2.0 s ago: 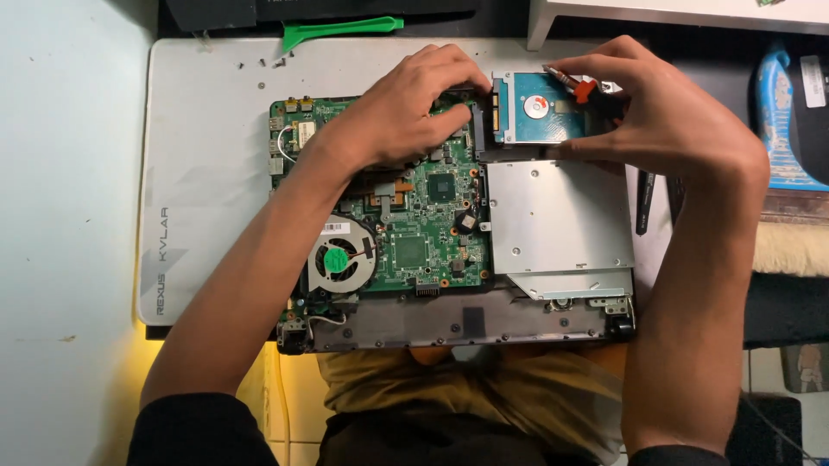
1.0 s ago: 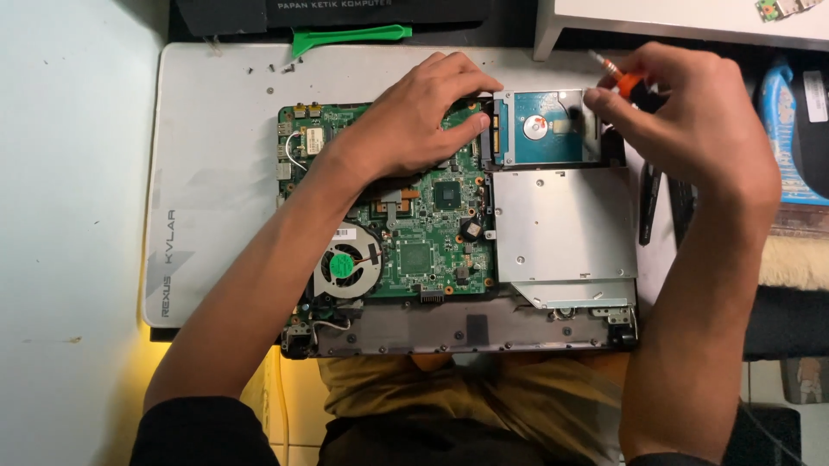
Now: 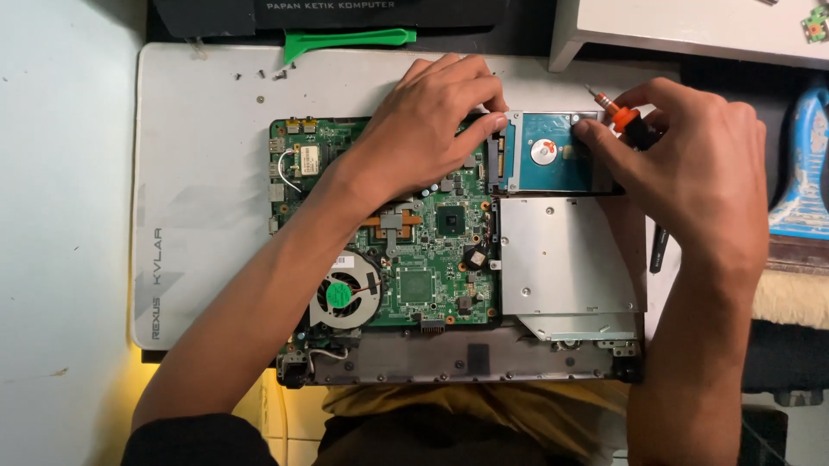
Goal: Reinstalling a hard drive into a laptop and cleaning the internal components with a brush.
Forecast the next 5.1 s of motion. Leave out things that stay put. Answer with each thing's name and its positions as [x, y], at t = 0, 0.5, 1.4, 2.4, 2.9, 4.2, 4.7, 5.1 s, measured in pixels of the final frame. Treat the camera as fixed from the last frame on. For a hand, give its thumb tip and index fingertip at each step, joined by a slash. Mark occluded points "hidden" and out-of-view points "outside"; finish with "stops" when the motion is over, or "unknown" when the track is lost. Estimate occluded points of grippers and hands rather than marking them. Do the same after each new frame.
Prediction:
blue hard drive in metal caddy: [554, 151] [567, 154] [566, 153] [560, 155] [560, 155] [555, 150] [560, 135] [559, 139]
orange and black screwdriver: [630, 124] [653, 110] [646, 113] [628, 126] [624, 122] [637, 146] [656, 120] [642, 118]
left hand: [504, 118]/[494, 118] [516, 123]/[505, 120] [516, 115]/[503, 118] [505, 120]/[496, 118] [500, 114]/[496, 117] [496, 122]/[491, 107] [496, 102]/[495, 108] [497, 108]/[494, 111]
right hand: [581, 125]/[616, 121] [601, 109]/[625, 108] [602, 118]/[632, 118] [573, 139]/[621, 132] [571, 135]/[621, 123] [590, 148]/[624, 169] [611, 118]/[631, 147] [600, 117]/[617, 156]

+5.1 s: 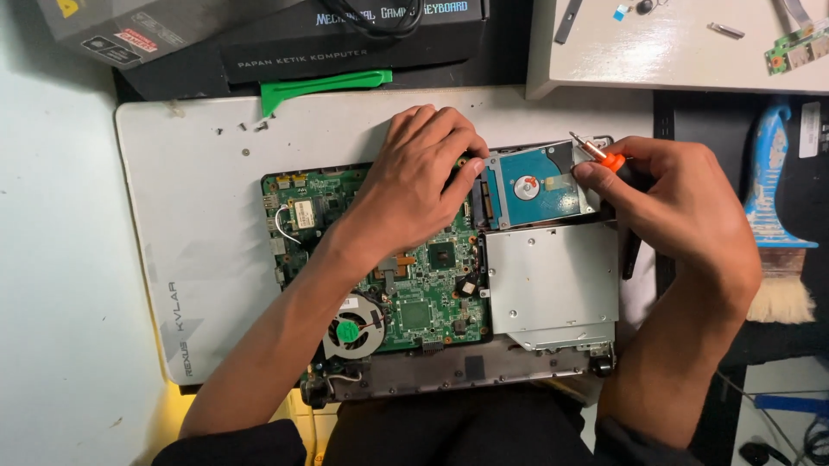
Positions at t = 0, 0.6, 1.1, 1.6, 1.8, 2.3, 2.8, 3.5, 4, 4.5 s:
orange and black screwdriver: [615, 163] [613, 181] [620, 186] [618, 181] [653, 170] [621, 165] [615, 162] [270, 177] [535, 187] [652, 237]
small screw: [244, 150] [244, 150] [244, 150] [244, 150] [244, 150] [244, 150] [246, 150] [250, 151] [488, 128] hidden
left hand: [480, 160]/[477, 157] [481, 160]/[477, 154] [478, 155]/[475, 160] [499, 189]/[498, 146] [497, 206]/[516, 164] [493, 203]/[497, 170] [332, 154]/[334, 147] [195, 137]/[201, 148] [300, 181]/[305, 178] [604, 202]/[603, 168]
right hand: [576, 164]/[593, 194] [575, 179]/[590, 207] [566, 188]/[596, 218] [559, 190]/[592, 204] [603, 162]/[628, 186] [591, 173]/[601, 156] [611, 183]/[601, 146] [272, 190]/[252, 167] [542, 204]/[522, 168] [631, 238]/[642, 211]

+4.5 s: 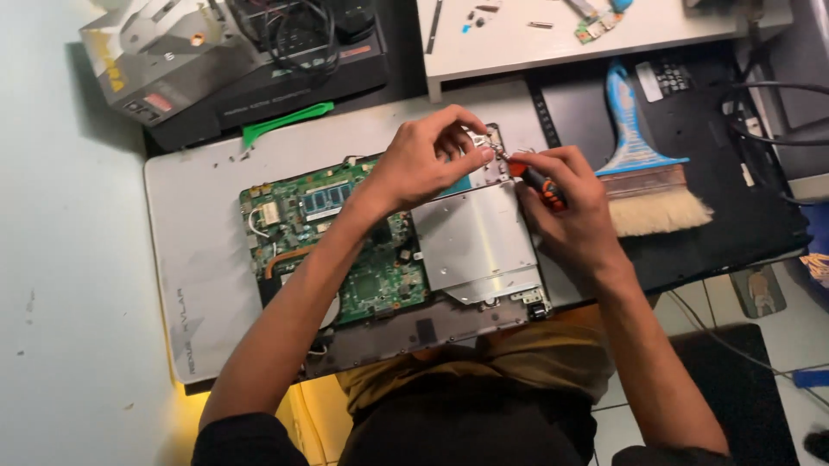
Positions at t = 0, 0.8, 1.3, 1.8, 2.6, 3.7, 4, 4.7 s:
orange and black screwdriver: [532, 179] [536, 185] [535, 187] [529, 187] [529, 186] [535, 117] [525, 116] [495, 98]
left hand: [485, 154]/[483, 131] [484, 150]/[491, 151] [493, 150]/[495, 145] [483, 143]/[487, 149] [487, 141]/[493, 151] [482, 137]/[486, 134] [483, 139]/[488, 133] [466, 126]/[480, 121]
right hand: [523, 186]/[513, 156] [527, 192]/[519, 164] [527, 190]/[518, 165] [524, 192]/[517, 166] [523, 189]/[516, 162] [527, 124]/[527, 115] [518, 124]/[517, 119] [471, 108]/[478, 78]

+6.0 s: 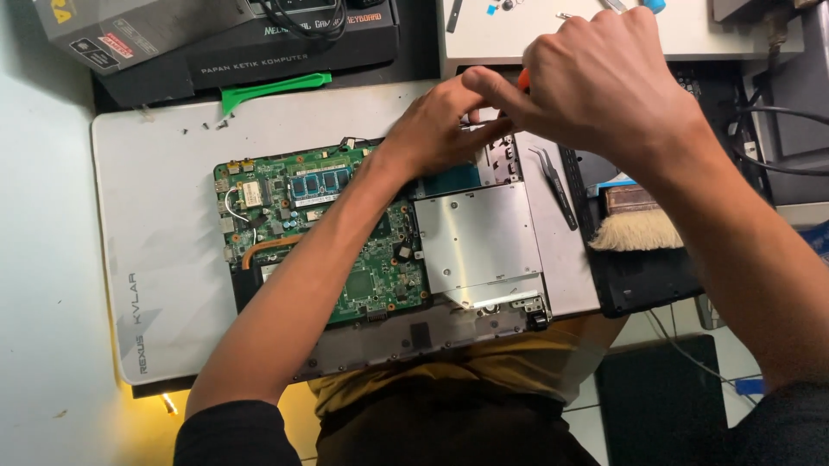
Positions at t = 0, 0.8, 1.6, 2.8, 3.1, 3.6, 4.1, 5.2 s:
orange and black screwdriver: [523, 83] [513, 83] [514, 96] [509, 102] [508, 101] [511, 104] [509, 103] [553, 203]
left hand: [511, 129]/[509, 111] [515, 116]/[499, 124] [474, 84]/[508, 96] [471, 89]/[501, 112] [473, 88]/[498, 113] [474, 90]/[501, 113] [474, 84]/[503, 105] [483, 136]/[461, 133]
right hand: [476, 76]/[570, 109] [491, 79]/[543, 96] [513, 87]/[524, 68] [492, 105]/[534, 106] [505, 112]/[534, 111] [504, 116]/[523, 104] [504, 108]/[522, 102] [550, 212]/[553, 189]

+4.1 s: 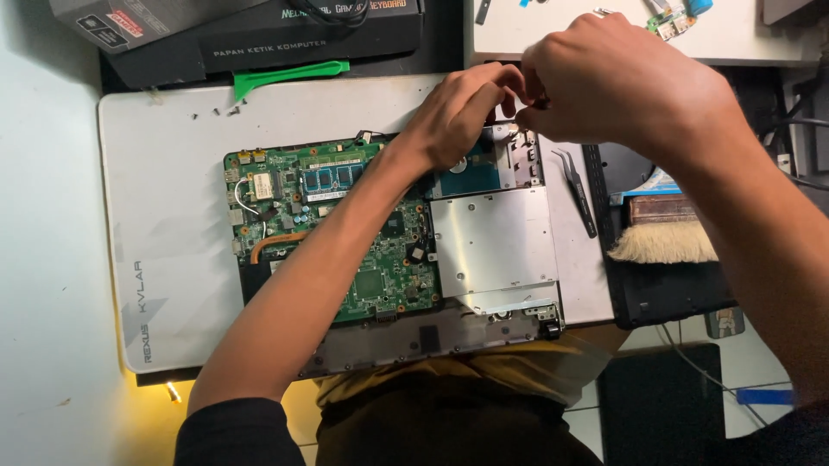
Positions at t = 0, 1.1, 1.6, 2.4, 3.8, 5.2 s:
orange and black screwdriver: [535, 101] [603, 224] [591, 231] [548, 241] [597, 275] [573, 257]
left hand: [503, 81]/[531, 104] [504, 135]/[481, 129] [491, 129]/[477, 136] [449, 265]/[447, 200] [487, 291]/[489, 223] [402, 287]/[418, 222]
right hand: [530, 106]/[549, 101] [572, 219]/[576, 194] [562, 229]/[565, 201] [553, 229]/[559, 199] [577, 233]/[582, 203] [580, 236]/[582, 207]

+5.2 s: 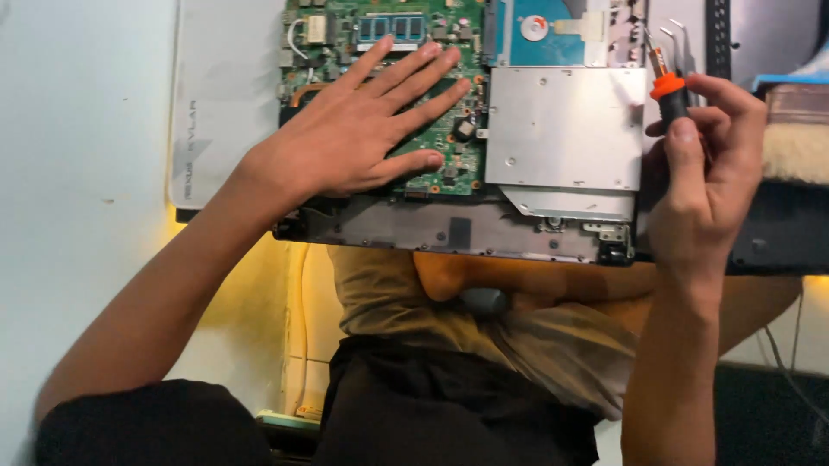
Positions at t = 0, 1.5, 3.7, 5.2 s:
orange and black screwdriver: [672, 104] [655, 121] [651, 115] [651, 115]
blue-handled paintbrush: [797, 97] [797, 97] [250, 187] outside
left hand: [440, 162]/[474, 82] [381, 199]/[371, 119] outside outside
right hand: [683, 123]/[694, 84] [665, 169]/[696, 104] [219, 221]/[233, 194] outside

